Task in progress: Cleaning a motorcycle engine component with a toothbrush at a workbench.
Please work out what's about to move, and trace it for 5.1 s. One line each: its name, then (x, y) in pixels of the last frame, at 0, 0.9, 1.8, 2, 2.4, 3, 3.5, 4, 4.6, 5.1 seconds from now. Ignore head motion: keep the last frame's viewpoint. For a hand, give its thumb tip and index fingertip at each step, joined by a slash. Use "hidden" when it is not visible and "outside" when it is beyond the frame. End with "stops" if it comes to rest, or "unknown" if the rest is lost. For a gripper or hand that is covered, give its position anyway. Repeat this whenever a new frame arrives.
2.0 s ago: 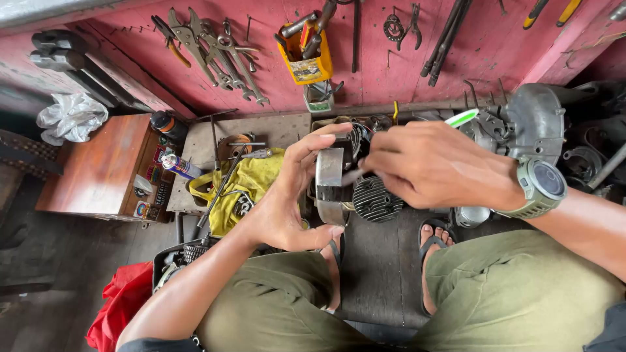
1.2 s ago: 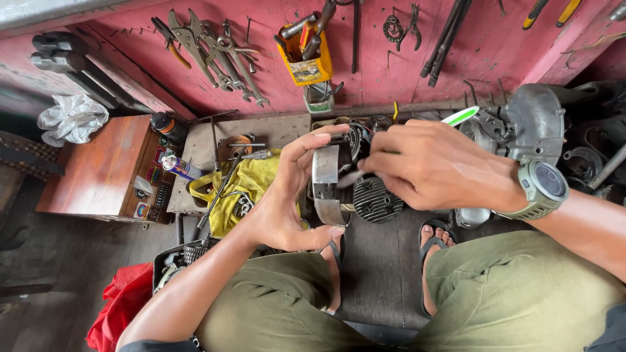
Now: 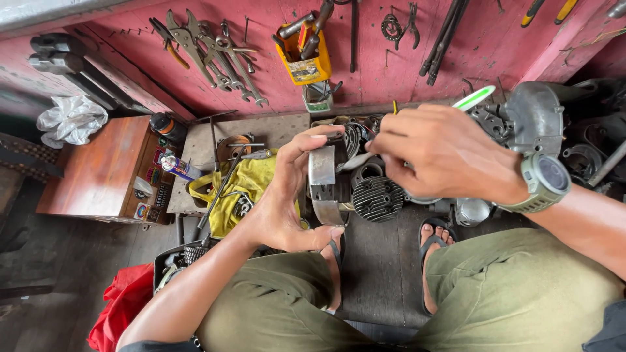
round metal engine component: (326, 184) (329, 187) (313, 179) (307, 173) (299, 154) (311, 145) (316, 145) (322, 138) (318, 140) (315, 144)
green and white toothbrush: (415, 127) (403, 147) (389, 153) (390, 133) (388, 103) (378, 132) (390, 128) (385, 131) (383, 135) (383, 137)
left hand: (339, 230)/(323, 144) (349, 223)/(326, 151) (345, 209)/(289, 150) (344, 205)/(288, 140) (305, 202)/(287, 102) (303, 200)/(306, 87) (302, 189)/(318, 82) (301, 175)/(327, 90) (291, 165)/(328, 95) (291, 158)/(331, 98)
right hand: (386, 155)/(376, 150) (377, 159)/(374, 156) (358, 166)/(351, 159) (360, 159)/(348, 151) (360, 127)/(350, 123) (355, 149)/(350, 147) (362, 151)/(358, 147) (353, 150)/(351, 152) (356, 154)/(352, 159) (362, 156)/(351, 164)

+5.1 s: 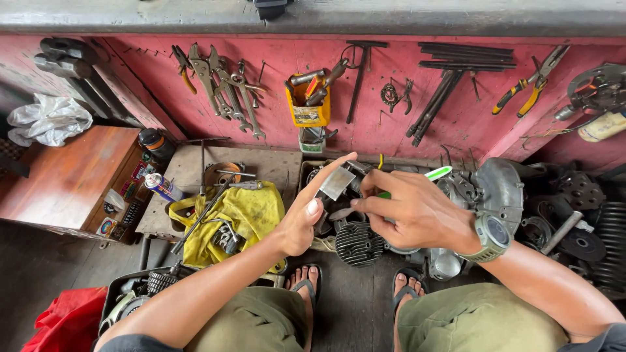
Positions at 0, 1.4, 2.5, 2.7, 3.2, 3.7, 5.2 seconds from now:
left hand: (318, 202)/(352, 154) (305, 196)/(347, 152) (303, 193)/(347, 152) (303, 190)/(345, 150) (303, 194)/(345, 152) (303, 190)/(343, 150) (301, 196)/(347, 152)
right hand: (370, 206)/(359, 212) (372, 205)/(360, 209) (374, 200)/(362, 203) (372, 208)/(357, 212) (375, 197)/(363, 199) (371, 209)/(357, 215) (375, 197)/(364, 197)

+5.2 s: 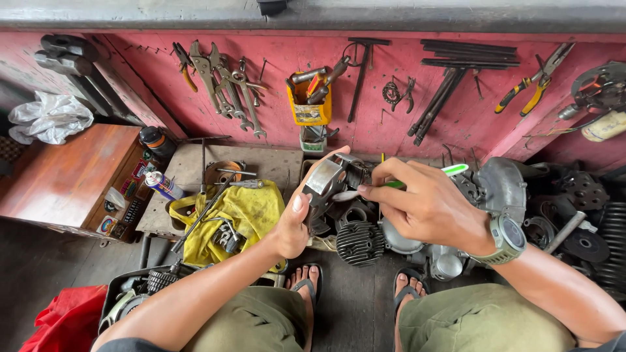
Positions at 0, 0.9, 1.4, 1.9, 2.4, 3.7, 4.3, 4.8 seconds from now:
green and white toothbrush: (399, 183) (395, 190) (397, 189) (392, 194) (397, 187) (395, 190) (392, 194) (411, 180)
right hand: (377, 196)/(366, 196) (376, 205)/(366, 209) (378, 203)/(365, 208) (376, 207)/(359, 212) (376, 200)/(363, 201) (377, 205)/(357, 206) (375, 207)/(356, 209) (388, 188)/(371, 188)

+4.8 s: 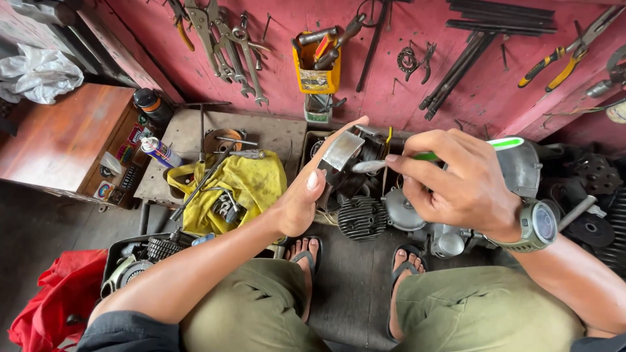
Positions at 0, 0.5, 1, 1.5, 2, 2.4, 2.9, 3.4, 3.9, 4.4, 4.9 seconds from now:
green and white toothbrush: (434, 155) (424, 160) (412, 170) (419, 160) (411, 172) (413, 169) (425, 162) (414, 171) (422, 162) (416, 171) (416, 168)
left hand: (326, 161)/(369, 126) (323, 174)/(364, 118) (321, 171)/(363, 117) (323, 161)/(358, 116) (319, 163)/(364, 119) (355, 161)/(388, 135) (327, 160)/(361, 129) (347, 157)/(379, 127) (334, 159)/(376, 130) (326, 150)/(371, 133) (328, 156)/(377, 140)
right hand: (408, 164)/(389, 163) (394, 174)/(382, 172) (390, 186)/(374, 186) (394, 174)/(379, 175) (390, 185)/(372, 187) (392, 184)/(374, 185) (399, 176)/(386, 178) (393, 183)/(375, 186) (395, 175)/(379, 173) (390, 184)/(376, 184) (389, 182)/(376, 181)

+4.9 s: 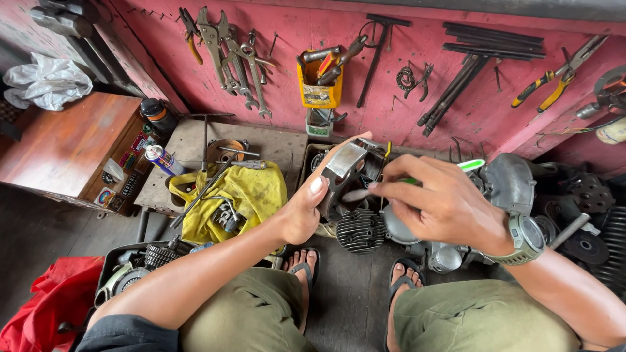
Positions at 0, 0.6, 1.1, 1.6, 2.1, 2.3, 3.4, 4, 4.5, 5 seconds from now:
left hand: (332, 165)/(377, 152) (331, 163)/(372, 146) (331, 164)/(370, 141) (331, 170)/(372, 146) (328, 168)/(364, 145) (327, 168)/(363, 143) (325, 170)/(358, 138) (329, 172)/(365, 140) (317, 173)/(350, 150) (316, 174)/(346, 150)

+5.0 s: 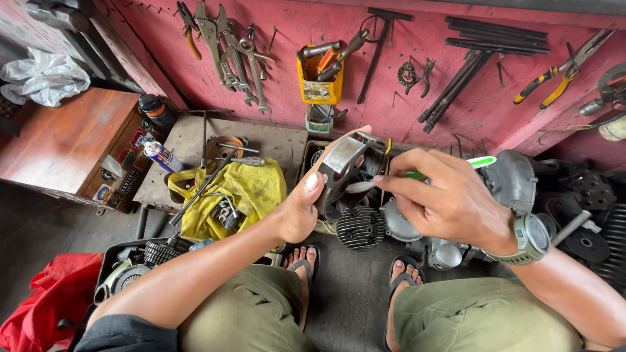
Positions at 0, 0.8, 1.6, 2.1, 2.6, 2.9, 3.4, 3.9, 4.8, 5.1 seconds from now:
left hand: (316, 172)/(347, 149) (320, 171)/(350, 145) (329, 164)/(368, 134) (331, 169)/(369, 141) (331, 163)/(378, 146) (334, 159)/(368, 142) (329, 163)/(364, 145) (331, 166)/(373, 145) (343, 165)/(382, 147) (335, 162)/(380, 151)

